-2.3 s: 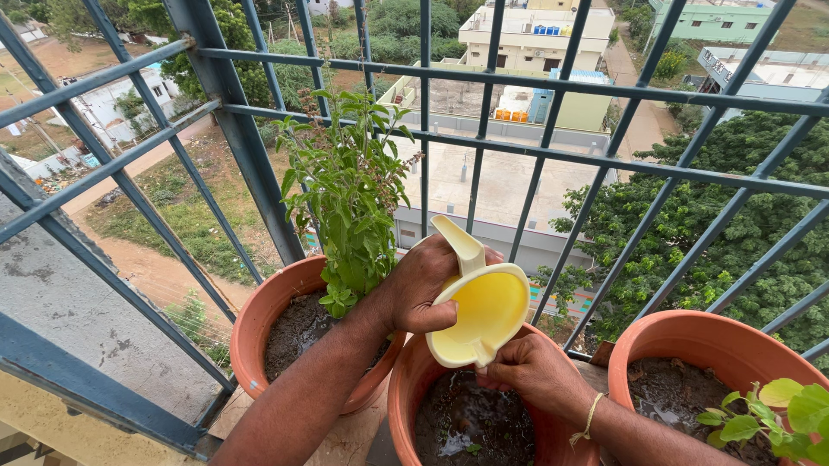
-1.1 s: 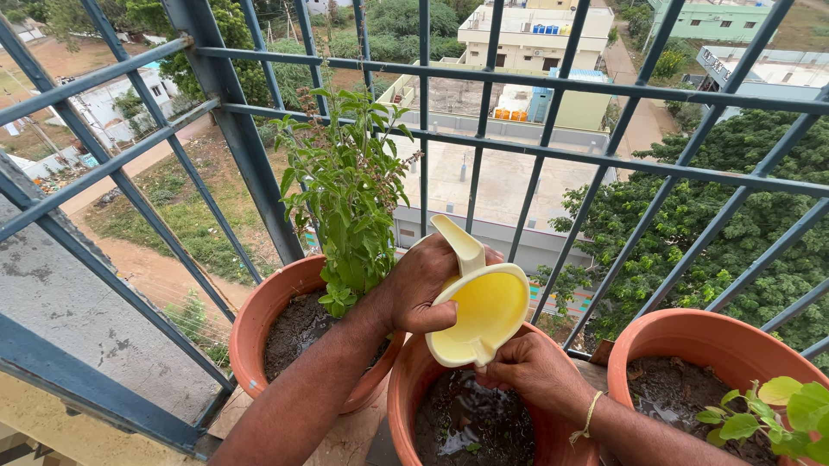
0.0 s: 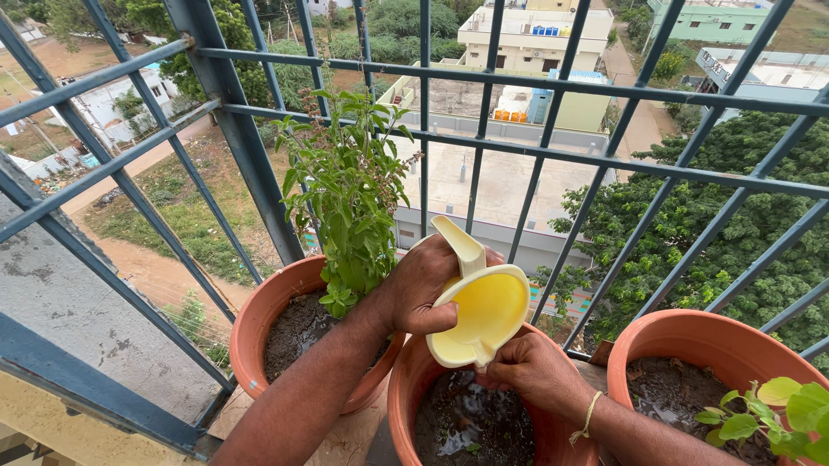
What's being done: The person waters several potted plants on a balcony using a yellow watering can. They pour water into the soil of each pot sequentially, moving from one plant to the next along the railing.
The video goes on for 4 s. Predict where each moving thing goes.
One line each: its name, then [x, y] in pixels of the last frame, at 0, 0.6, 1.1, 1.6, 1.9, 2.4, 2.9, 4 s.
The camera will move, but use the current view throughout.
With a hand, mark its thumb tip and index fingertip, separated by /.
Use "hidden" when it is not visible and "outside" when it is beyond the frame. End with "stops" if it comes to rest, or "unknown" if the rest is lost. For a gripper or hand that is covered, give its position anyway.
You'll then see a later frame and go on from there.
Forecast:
yellow plastic watering jug: [477, 309] [477, 310] [476, 311] [476, 311] [477, 310] [475, 309] [478, 303] [543, 282]
left hand: [458, 316]/[495, 264] [460, 316]/[496, 264] [459, 315]/[495, 263] [459, 315]/[495, 265] [458, 315]/[495, 263] [457, 314]/[494, 264] [455, 305]/[487, 254] [519, 274]/[532, 231]
right hand: [487, 372]/[484, 378] [485, 372]/[485, 379] [486, 373]/[483, 376] [485, 372]/[480, 377] [487, 372]/[484, 377] [483, 370]/[485, 380] [493, 364]/[489, 371] outside/[722, 457]

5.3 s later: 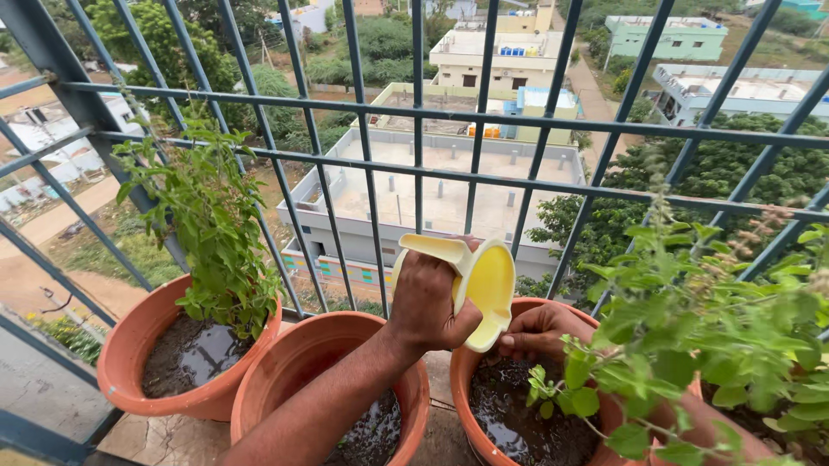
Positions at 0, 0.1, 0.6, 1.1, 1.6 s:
left hand: [472, 302]/[474, 246] [473, 301]/[474, 246] [483, 292]/[481, 257] [488, 292]/[480, 267] [486, 297]/[485, 252]
right hand: [506, 343]/[500, 350] [505, 345]/[497, 350] [507, 354]/[502, 362] [502, 358]/[499, 367] [498, 359]/[493, 367]

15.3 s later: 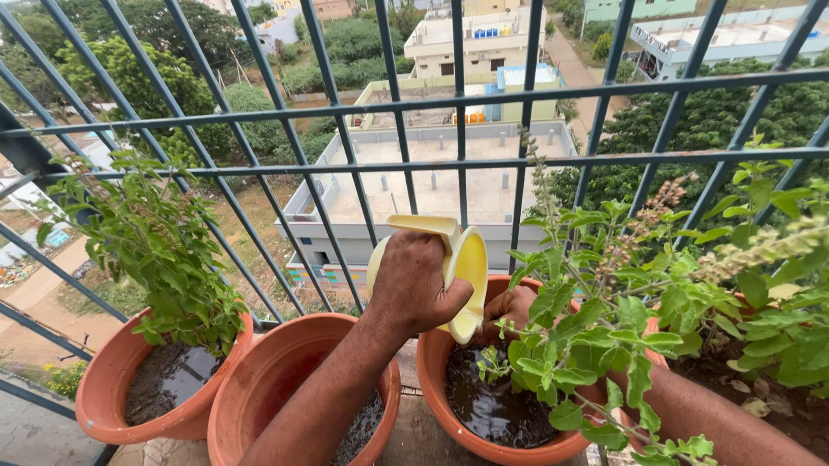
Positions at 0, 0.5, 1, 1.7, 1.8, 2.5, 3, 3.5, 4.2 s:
yellow plastic watering jug: [447, 278] [447, 278] [446, 276] [338, 302] [329, 307] [180, 280] [176, 280] [127, 278] [112, 269]
left hand: [459, 281]/[444, 251] [460, 280]/[445, 249] [442, 273]/[438, 233] [295, 296]/[316, 260] [276, 305]/[305, 266] [131, 283]/[155, 254] [156, 282]/[167, 243] [104, 277]/[124, 240] [91, 264]/[117, 237]

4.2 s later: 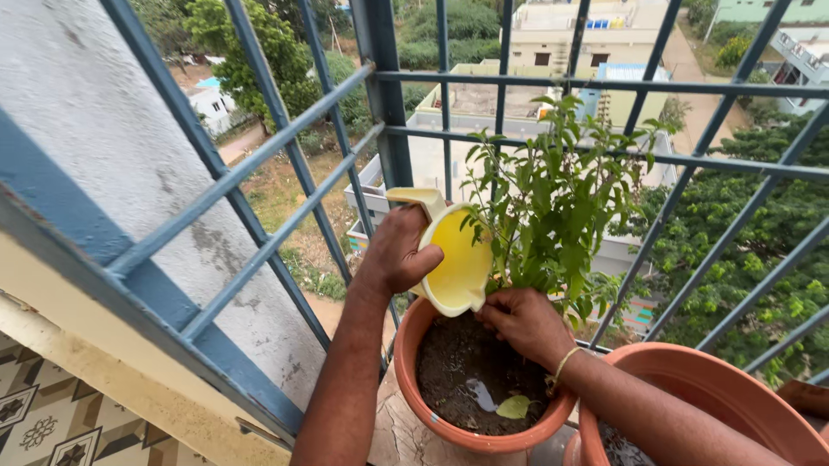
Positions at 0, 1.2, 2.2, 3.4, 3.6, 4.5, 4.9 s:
left hand: [436, 249]/[445, 220] [457, 238]/[451, 218] [463, 241]/[451, 221] stops

